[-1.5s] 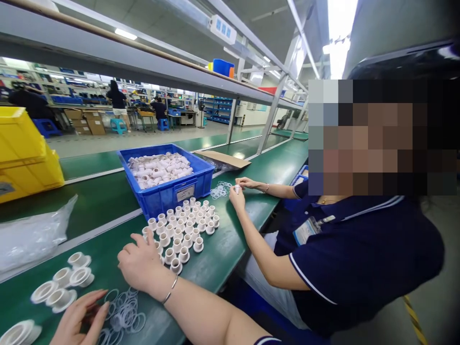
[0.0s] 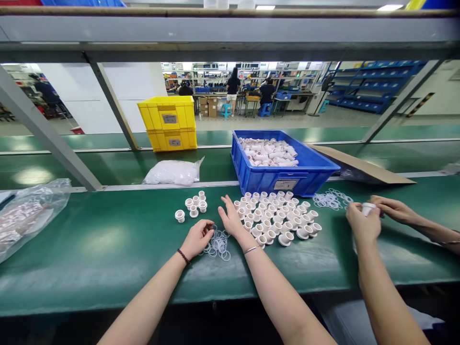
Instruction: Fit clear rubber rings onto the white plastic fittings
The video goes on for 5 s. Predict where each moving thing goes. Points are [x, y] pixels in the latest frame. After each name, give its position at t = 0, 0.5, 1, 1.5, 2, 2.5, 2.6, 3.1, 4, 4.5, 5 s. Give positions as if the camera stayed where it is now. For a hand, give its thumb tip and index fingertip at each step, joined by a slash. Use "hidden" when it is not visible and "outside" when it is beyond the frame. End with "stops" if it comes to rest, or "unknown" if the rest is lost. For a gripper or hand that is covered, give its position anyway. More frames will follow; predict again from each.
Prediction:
white plastic fitting: [180, 216] [180, 216] [180, 216] [180, 216] [180, 216] [180, 216] [180, 216] [180, 216] [180, 216] [174, 217] [206, 221]
clear rubber ring: hidden hidden hidden hidden [206, 229] [208, 229] [209, 229] [205, 230] [211, 225] [212, 222] [218, 217]
left hand: [213, 231]/[215, 225] [209, 229]/[215, 222] [212, 234]/[213, 232] [208, 231]/[209, 230] [206, 235]/[209, 225] [205, 232]/[208, 228] [204, 232]/[208, 227] [204, 234]/[208, 227] [186, 225]/[174, 215] [181, 218]/[173, 216] [216, 226]/[213, 217]
right hand: [220, 208]/[221, 198] [216, 218]/[212, 219] [212, 228]/[210, 230] [210, 233]/[211, 236] [210, 233]/[208, 234] [212, 228]/[211, 230] [212, 227]/[211, 230] [209, 232]/[209, 232] [212, 227]/[213, 230] [214, 224]/[214, 227] [220, 219]/[217, 221]

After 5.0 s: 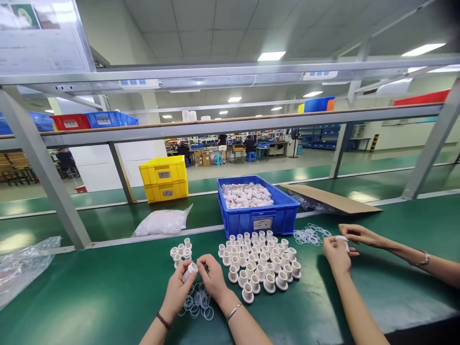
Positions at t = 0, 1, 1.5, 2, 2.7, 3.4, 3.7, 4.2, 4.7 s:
white plastic fitting: [190, 271] [195, 272] [193, 267] [195, 269] [200, 276] [201, 275] [198, 271] stops
left hand: [195, 272]/[194, 264] [199, 268]/[200, 265] [196, 266]/[196, 262] [197, 268]/[199, 265] [200, 275]/[202, 273] [200, 275]/[202, 265] [196, 268]/[197, 262] [191, 262]/[194, 260] [190, 262]/[195, 262]

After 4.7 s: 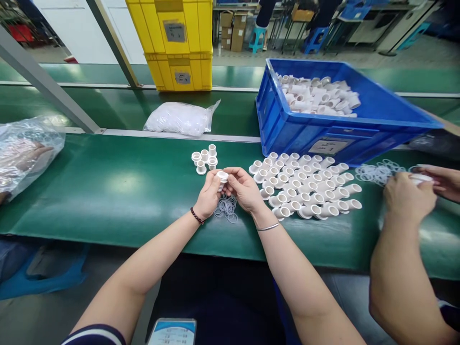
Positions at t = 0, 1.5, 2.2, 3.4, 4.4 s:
white plastic fitting: [222, 178] [217, 173] [238, 179] hidden hidden
white plastic fitting: [201, 167] [201, 167] [202, 171] [197, 167] [210, 176]
left hand: [219, 175]/[224, 174] [222, 177]/[216, 174] [207, 170]/[208, 170] [195, 165]/[192, 164] [216, 174]/[212, 163]
right hand: [229, 176]/[225, 172] [225, 180]/[227, 171] [236, 178]/[237, 169] [212, 196]/[210, 192] [216, 191]/[215, 192]

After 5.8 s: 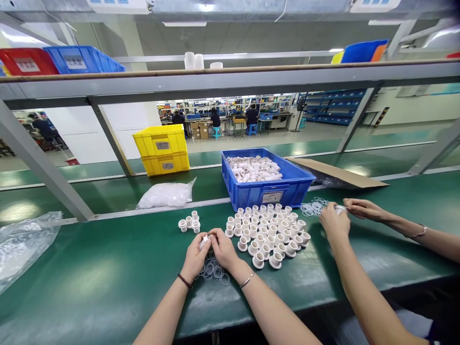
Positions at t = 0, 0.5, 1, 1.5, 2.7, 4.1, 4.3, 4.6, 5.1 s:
white plastic fitting: [204, 241] [203, 243] [207, 246] [213, 251] [202, 241] [207, 231] [206, 235] [200, 234] [211, 233]
left hand: [210, 240]/[211, 236] [210, 242]/[210, 239] [213, 246]/[212, 242] [218, 255]/[217, 248] [201, 235]/[201, 238] [206, 233]/[202, 229] [201, 235]/[200, 229] [196, 235]/[193, 230] [199, 237]/[192, 228]
right hand: [212, 236]/[209, 234] [211, 236]/[208, 237] [210, 234]/[210, 241] [209, 236]/[212, 243] [205, 242]/[200, 235] unknown

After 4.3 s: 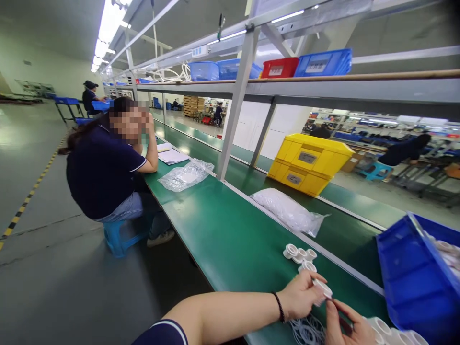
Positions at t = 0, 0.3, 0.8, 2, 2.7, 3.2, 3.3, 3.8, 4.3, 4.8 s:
white plastic fitting: [322, 290] [316, 282] [336, 298] [364, 309] stops
white plastic fitting: [308, 268] [308, 268] [308, 268] [305, 263] [303, 270] [312, 283] [314, 286] [317, 295] [320, 305] [323, 304]
left hand: [328, 289]/[324, 279] [321, 282]/[314, 271] [322, 288]/[316, 269] [313, 276]/[310, 272] [318, 281]/[308, 265] unknown
right hand: [329, 301]/[332, 300] [334, 304]/[334, 296] [350, 311]/[356, 304] [334, 304]/[335, 291] [304, 307]/[305, 303] [332, 305]/[331, 301] [334, 306]/[331, 300] [338, 306]/[330, 299] [337, 305]/[326, 296] [342, 306]/[331, 295]

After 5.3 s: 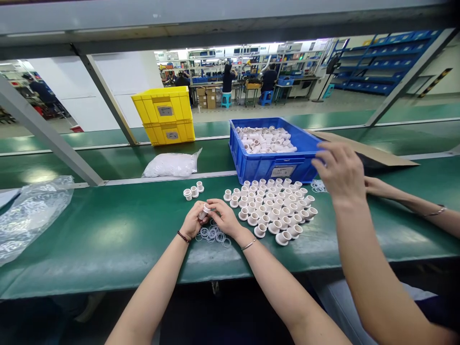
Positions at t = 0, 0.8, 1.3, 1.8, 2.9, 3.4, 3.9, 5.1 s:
white plastic fitting: [206, 210] [208, 211] [203, 203] [207, 206] [224, 200] [228, 196] stops
left hand: [204, 204]/[206, 207] [206, 204]/[208, 205] [204, 204]/[201, 199] [206, 211]/[205, 204] [209, 213]/[212, 205] [189, 202]/[190, 193] [188, 199]/[185, 197] unknown
right hand: [210, 212]/[205, 208] [214, 208]/[211, 210] [213, 209]/[210, 205] [211, 214]/[208, 214] [211, 211]/[209, 206] [210, 215]/[207, 214] [208, 222]/[205, 218] [217, 205]/[213, 205]

